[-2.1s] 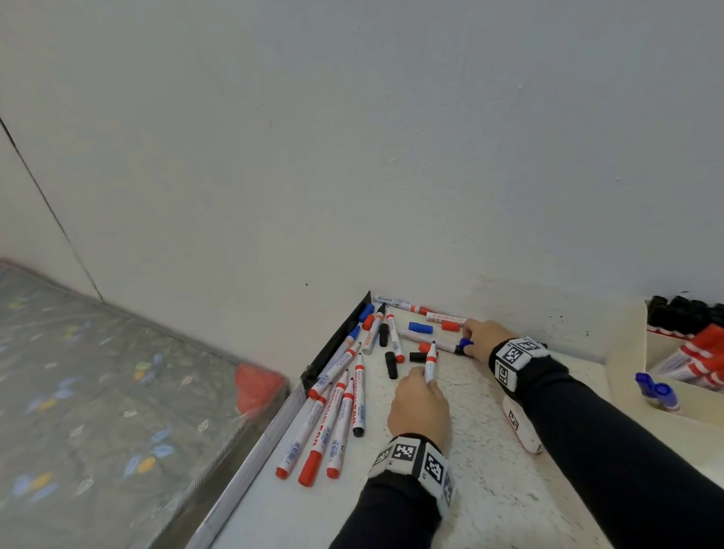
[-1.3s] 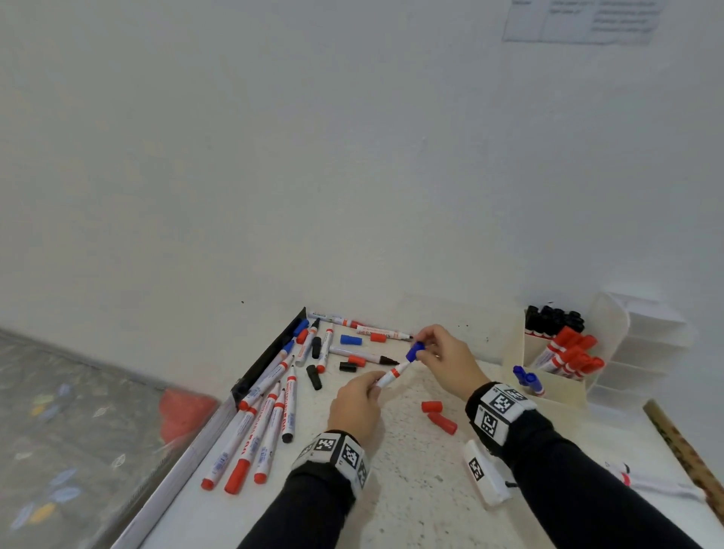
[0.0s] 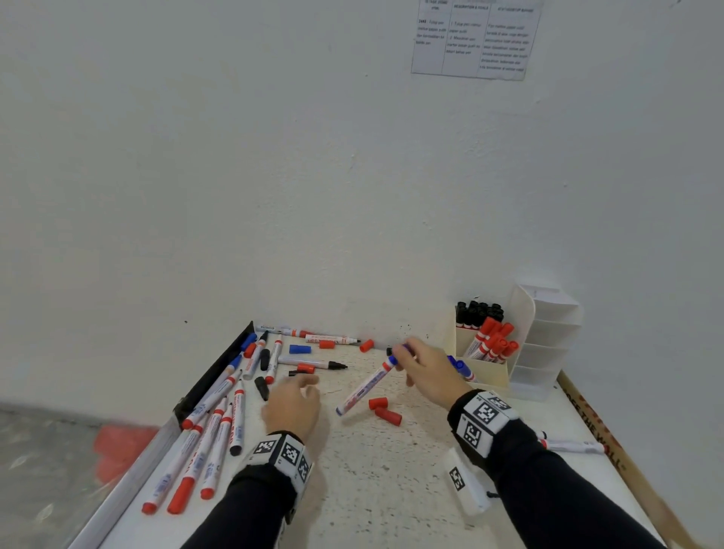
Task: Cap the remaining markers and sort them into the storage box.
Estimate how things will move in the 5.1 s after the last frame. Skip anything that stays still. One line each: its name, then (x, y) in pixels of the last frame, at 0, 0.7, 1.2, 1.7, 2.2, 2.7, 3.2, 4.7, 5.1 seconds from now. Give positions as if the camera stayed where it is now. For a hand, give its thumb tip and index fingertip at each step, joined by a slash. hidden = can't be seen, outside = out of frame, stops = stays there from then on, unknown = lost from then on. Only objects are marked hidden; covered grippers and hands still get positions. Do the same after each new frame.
white marker with blue tip: (366, 386) (480, 335) (473, 354) (473, 363) (474, 371) stops
blue marker cap: (398, 354) (502, 307) (474, 335) (471, 347) (468, 360) stops
white marker with black tip: (238, 417) (257, 388) (272, 381) (286, 374) (307, 379) (304, 380) (306, 383) (330, 387) (342, 389)
black marker cap: (393, 351) (393, 351) (393, 351) (393, 351) (393, 351) (393, 351) (390, 351) (350, 373) (355, 376)
left hand: (312, 382)/(316, 373) (286, 408)/(273, 393) (286, 402)/(267, 383) (301, 391)/(279, 372) (308, 377)/(310, 378) (307, 383)/(300, 378) (311, 388)/(304, 384) (318, 390)/(326, 382) (343, 387)/(349, 398)
right hand: (392, 345)/(391, 357) (499, 302)/(497, 298) (472, 338)/(461, 327) (457, 364)/(443, 351) (381, 395)/(369, 383) (387, 393)/(374, 383) (392, 355)/(385, 336) (355, 370)/(345, 369) (350, 355)/(361, 381)

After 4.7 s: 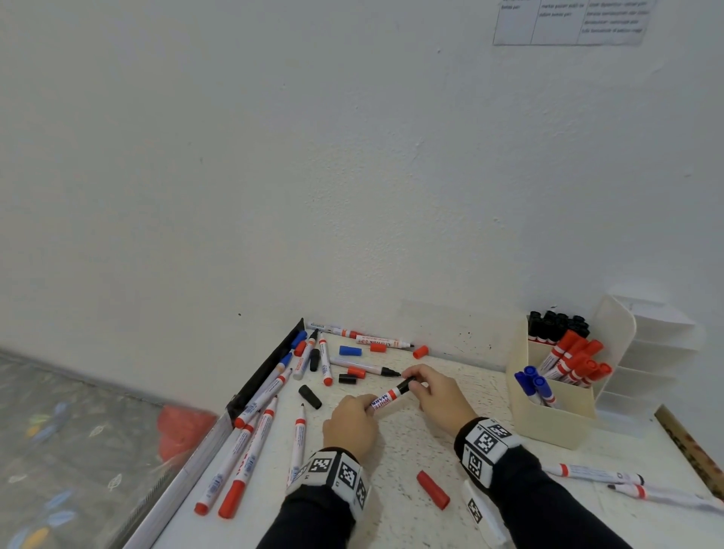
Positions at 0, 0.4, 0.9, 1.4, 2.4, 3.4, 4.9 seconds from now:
white marker with black tip: (385, 398) (399, 404) (406, 394) (528, 370) (563, 287) hidden hidden
black marker cap: (406, 385) (414, 390) (416, 383) (545, 317) (585, 259) hidden hidden
white marker with red end: (299, 447) (299, 447) (299, 447) (299, 437) (362, 384) (370, 391) (378, 388)
short red marker cap: (449, 411) (449, 411) (449, 411) (449, 411) (449, 411) (449, 411) (444, 361)
left hand: (371, 400)/(379, 390) (399, 400)/(405, 413) (402, 389)/(415, 410) (317, 439)/(289, 428) (361, 400)/(349, 387) (371, 403)/(362, 394) (364, 396)/(368, 382)
right hand: (411, 381)/(400, 379) (407, 365)/(419, 396) (407, 361)/(416, 385) (537, 311)/(529, 313) (585, 259)/(575, 256) (544, 310)/(535, 302) (441, 366)/(435, 357)

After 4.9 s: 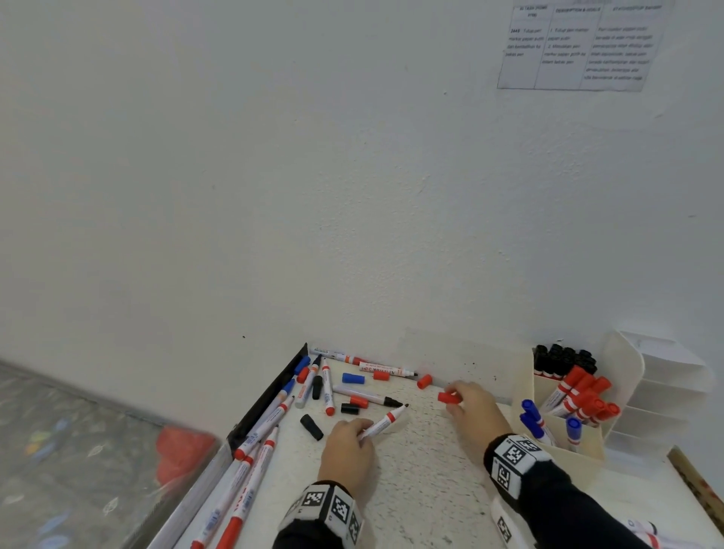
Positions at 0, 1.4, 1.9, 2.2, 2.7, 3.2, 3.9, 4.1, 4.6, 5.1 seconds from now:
white marker with red end: (381, 424) (424, 451) (410, 429) (427, 436) (443, 448) (503, 403) (561, 404) (555, 405) hidden hidden
short red marker cap: (449, 397) (436, 438) (451, 405) (460, 392) (473, 402) (534, 361) (570, 386) (566, 390) hidden hidden
white marker with red end: (679, 544) (679, 544) (679, 544) (679, 544) (679, 544) hidden hidden hidden (657, 546) (564, 520)
red marker cap: (231, 533) (231, 533) (231, 533) (231, 533) (231, 533) (260, 496) (294, 454) (302, 444) (372, 464) (410, 484)
white marker with red end: (256, 477) (256, 477) (256, 477) (256, 477) (256, 477) (282, 464) (299, 418) (297, 429) (291, 454) (291, 454)
left hand: (367, 429)/(371, 413) (417, 448)/(417, 472) (290, 456)/(285, 445) (248, 488)/(253, 467) (251, 495)/(256, 476) (263, 470)/(263, 450) (309, 451)/(310, 420) (307, 454)/(308, 421) (374, 470)/(375, 444) (413, 484)/(420, 470)
right hand: (446, 399)/(440, 389) (429, 417)/(438, 442) (452, 392)/(447, 409) (451, 383)/(449, 392) (466, 390)/(462, 394) (526, 355)/(519, 357) (570, 384)/(565, 378) (568, 389)/(550, 379) (674, 524)/(661, 511) (568, 516)/(555, 499)

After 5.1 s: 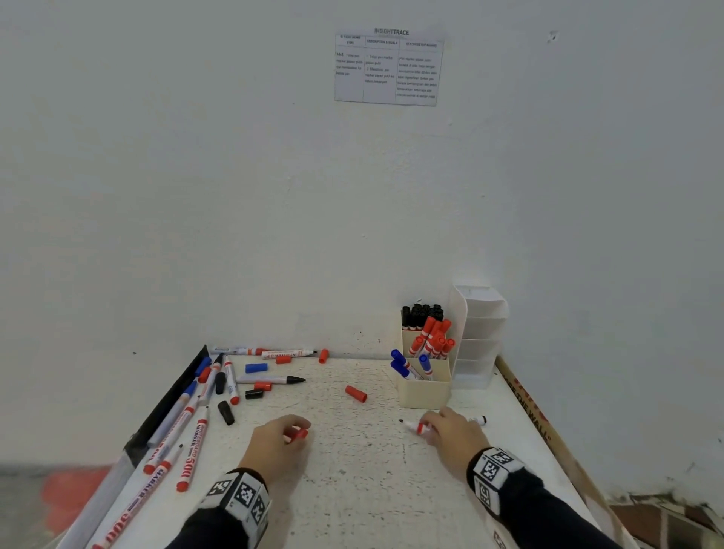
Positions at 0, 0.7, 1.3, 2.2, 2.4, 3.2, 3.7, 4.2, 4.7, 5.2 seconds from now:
long red marker cap: (356, 394) (356, 394) (356, 394) (356, 394) (356, 394) (356, 394) (347, 380) (339, 368) (349, 355) (349, 355)
white marker with red end: (419, 428) (370, 455) (394, 451) (444, 319) (428, 331) (414, 340) hidden hidden hidden hidden
red marker cap: (300, 435) (348, 457) (400, 391) (468, 306) (442, 312) (418, 327) hidden hidden hidden hidden
white marker with black end: (476, 421) (476, 421) (476, 421) (439, 426) (418, 416) (277, 394) (245, 393) (241, 401) (246, 397) (271, 404)
short red marker cap: (262, 386) (262, 386) (262, 386) (262, 386) (262, 386) (262, 386) (262, 386) (262, 386) (275, 392) (299, 382)
left hand: (307, 437)/(311, 424) (352, 462)/(362, 451) (378, 416)/(389, 424) (412, 437)/(413, 426) (398, 413)/(398, 415) (282, 397)/(285, 401) (258, 400)/(245, 389) (251, 404)/(243, 400) (251, 398)/(249, 395) (277, 410)/(284, 394)
right hand: (423, 425)/(417, 417) (373, 448)/(361, 436) (386, 437)/(391, 464) (457, 312)/(459, 302) (439, 316)/(435, 303) (419, 326)/(416, 320) (342, 376)/(333, 368) (341, 373)/(331, 362) (270, 388)/(262, 382) (295, 392)/(291, 378)

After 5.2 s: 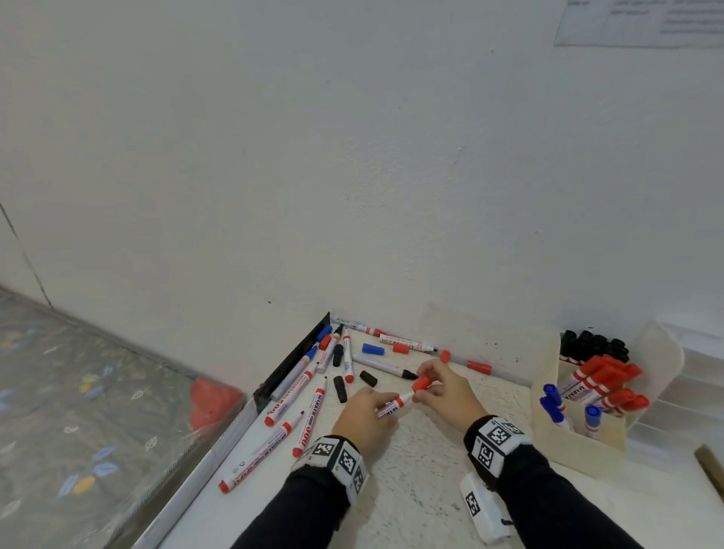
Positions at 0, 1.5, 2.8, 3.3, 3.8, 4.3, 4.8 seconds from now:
white marker with black end: (395, 404) (409, 403) (528, 343) (584, 393) hidden hidden hidden
short red marker cap: (422, 384) (440, 390) (572, 313) (600, 366) hidden hidden hidden
white marker with red end: (311, 418) (311, 418) (383, 400) (386, 407) (381, 407) stops
left hand: (396, 408)/(404, 392) (378, 374)/(383, 370) (385, 392)/(382, 368) (391, 394)/(387, 372) (383, 387)/(376, 372) stops
right hand: (417, 395)/(417, 379) (445, 373)/(441, 398) (569, 310)/(561, 306) (609, 375)/(595, 376) (577, 370)/(585, 351) (489, 341)/(475, 335) (432, 360)/(433, 348)

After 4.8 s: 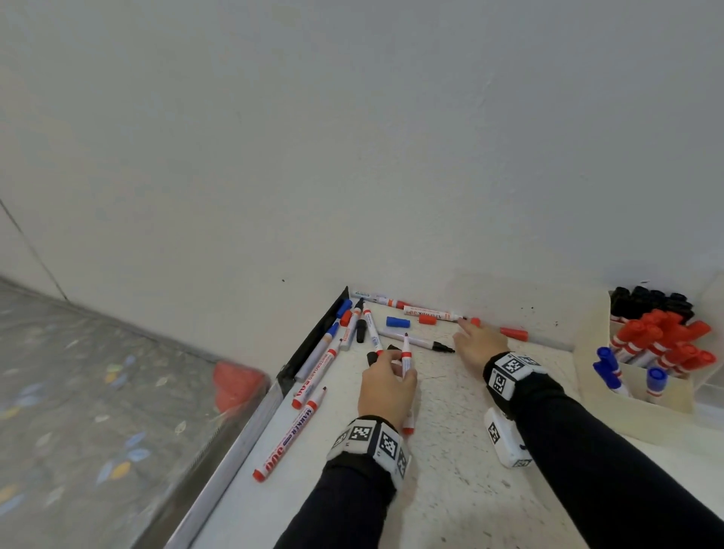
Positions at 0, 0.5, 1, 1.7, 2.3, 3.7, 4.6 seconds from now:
white marker with red end: (407, 379) (404, 360) (414, 369) (436, 372) (442, 379) (527, 377) (651, 350)
short red marker cap: (475, 323) (461, 333) (444, 345) (447, 360) (454, 368) (568, 341) (656, 320)
white marker with red end: (290, 435) (290, 435) (290, 435) hidden hidden (393, 429) (440, 410)
left hand: (411, 364)/(401, 346) (404, 359)/(399, 344) (417, 371)/(413, 356) (436, 372)/(437, 388) (445, 374)/(445, 380) (395, 428)/(381, 420) (448, 377)/(435, 380)
right hand: (461, 330)/(460, 317) (475, 346)/(464, 347) (441, 348)/(441, 336) (439, 336)/(447, 367) (449, 348)/(453, 373) (563, 333)/(556, 337) (655, 326)/(641, 322)

